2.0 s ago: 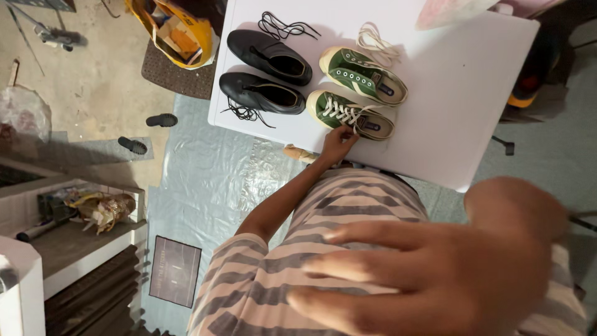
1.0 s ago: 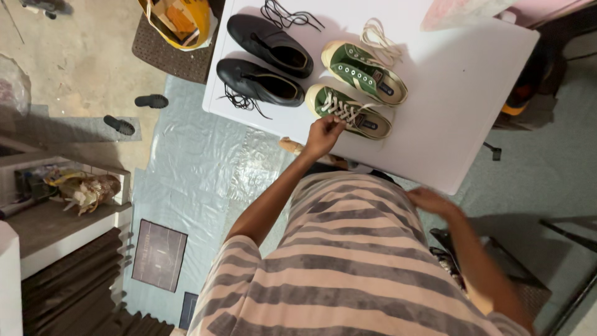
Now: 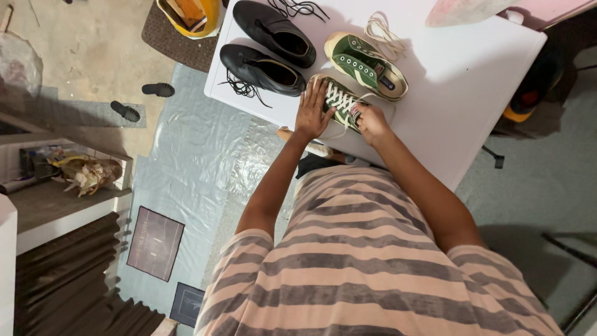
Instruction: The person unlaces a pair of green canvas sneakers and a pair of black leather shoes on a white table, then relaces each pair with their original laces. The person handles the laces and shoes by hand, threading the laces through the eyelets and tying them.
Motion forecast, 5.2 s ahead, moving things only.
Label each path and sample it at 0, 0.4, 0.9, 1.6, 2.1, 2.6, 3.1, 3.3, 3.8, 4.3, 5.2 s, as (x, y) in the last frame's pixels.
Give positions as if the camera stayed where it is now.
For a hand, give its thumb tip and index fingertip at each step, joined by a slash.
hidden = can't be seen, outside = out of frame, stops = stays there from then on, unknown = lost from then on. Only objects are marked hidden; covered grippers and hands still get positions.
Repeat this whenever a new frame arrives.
cream shoelace: (383, 35) (383, 35) (364, 17) (338, 58) (356, 117) (371, 76) outside (391, 8) (359, 112) (325, 104) (309, 112)
green canvas sneaker: (345, 105) (346, 104) (352, 116) stops
left hand: (335, 109)/(324, 81) (330, 119)/(318, 96) (318, 135)/(308, 118) (349, 82)/(353, 78) (354, 117)/(361, 119) (344, 62)/(344, 78) outside outside (334, 82)/(347, 70) (340, 87)/(343, 79) (343, 69)/(338, 70)
right hand: (357, 102)/(355, 106) (370, 96)/(370, 100) (374, 46)/(380, 26) (358, 90)/(355, 84) (360, 123)/(360, 129) (394, 72)/(394, 67) outside outside (415, 51)/(408, 36) (347, 82)/(345, 78) (358, 70)/(351, 58)

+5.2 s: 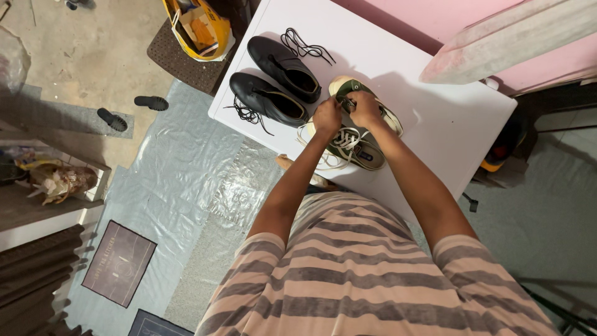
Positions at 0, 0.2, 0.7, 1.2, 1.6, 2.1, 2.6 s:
left hand: (340, 105)/(335, 105) (338, 105)/(335, 102) (344, 103)/(342, 97) (353, 85)/(351, 86) (352, 93)/(351, 93) (355, 91)/(354, 92) (362, 99)/(355, 90)
right hand: (353, 108)/(348, 96) (354, 109)/(347, 98) (353, 103)/(349, 100) (359, 83)/(358, 76) (366, 93)/(361, 87) (366, 91)/(359, 89) (366, 79)/(366, 80)

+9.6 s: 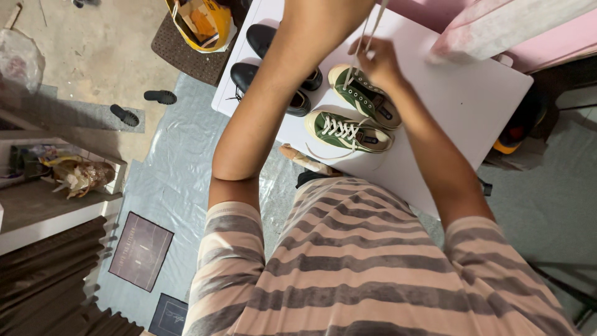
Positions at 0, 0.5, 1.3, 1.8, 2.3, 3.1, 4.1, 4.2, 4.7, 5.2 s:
cream shoelace: (362, 42) (359, 69) (360, 71) (357, 73) (357, 72) (357, 74) (351, 82) (348, 78) (319, 111) (307, 99)
green canvas sneaker: (365, 95) (365, 95) (365, 95) (365, 91) (365, 90) (365, 92) (362, 87) (362, 86) (364, 83) (364, 81)

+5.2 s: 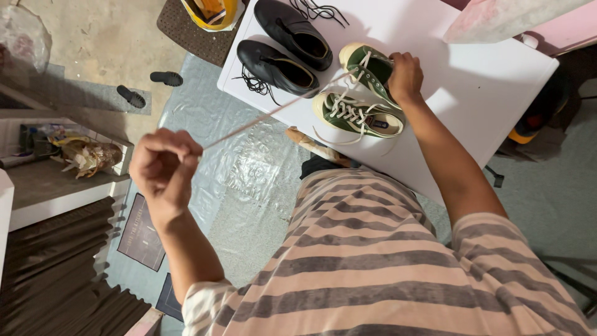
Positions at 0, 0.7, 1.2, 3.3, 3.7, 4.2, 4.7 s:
cream shoelace: (312, 93) (363, 57) (336, 90) hidden (371, 58) (366, 66) (363, 71)
green canvas sneaker: (372, 74) (381, 86) (382, 86) (376, 80) stops
left hand: (199, 154)/(191, 149) (365, 60)/(363, 53) (369, 64)/(367, 62) (373, 84)/(361, 87) (365, 90)/(358, 85) (361, 93)/(359, 87) (363, 95)/(362, 88)
right hand: (397, 67)/(391, 58) (383, 63)/(378, 59) (384, 63)/(379, 60) unknown

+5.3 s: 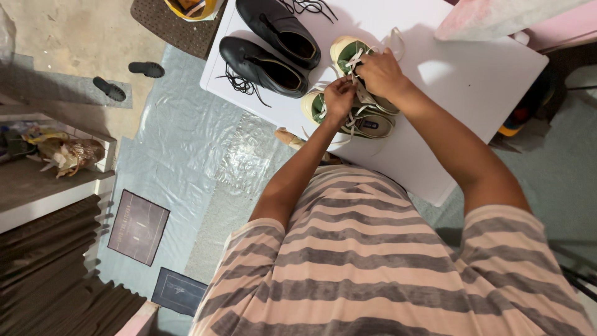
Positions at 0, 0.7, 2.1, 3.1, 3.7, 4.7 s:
cream shoelace: (355, 62) (355, 67) (355, 59) (375, 76) (359, 70) (354, 85)
left hand: (355, 85)/(353, 79) (287, 121)/(291, 129) (348, 71)/(340, 57) (362, 82)/(362, 72) (338, 71)/(338, 52) (350, 108)/(354, 91)
right hand: (367, 76)/(364, 77) (382, 61)/(381, 44) (389, 63)/(384, 53) (381, 57)/(379, 51) (377, 63)/(377, 48) (359, 107)/(357, 94)

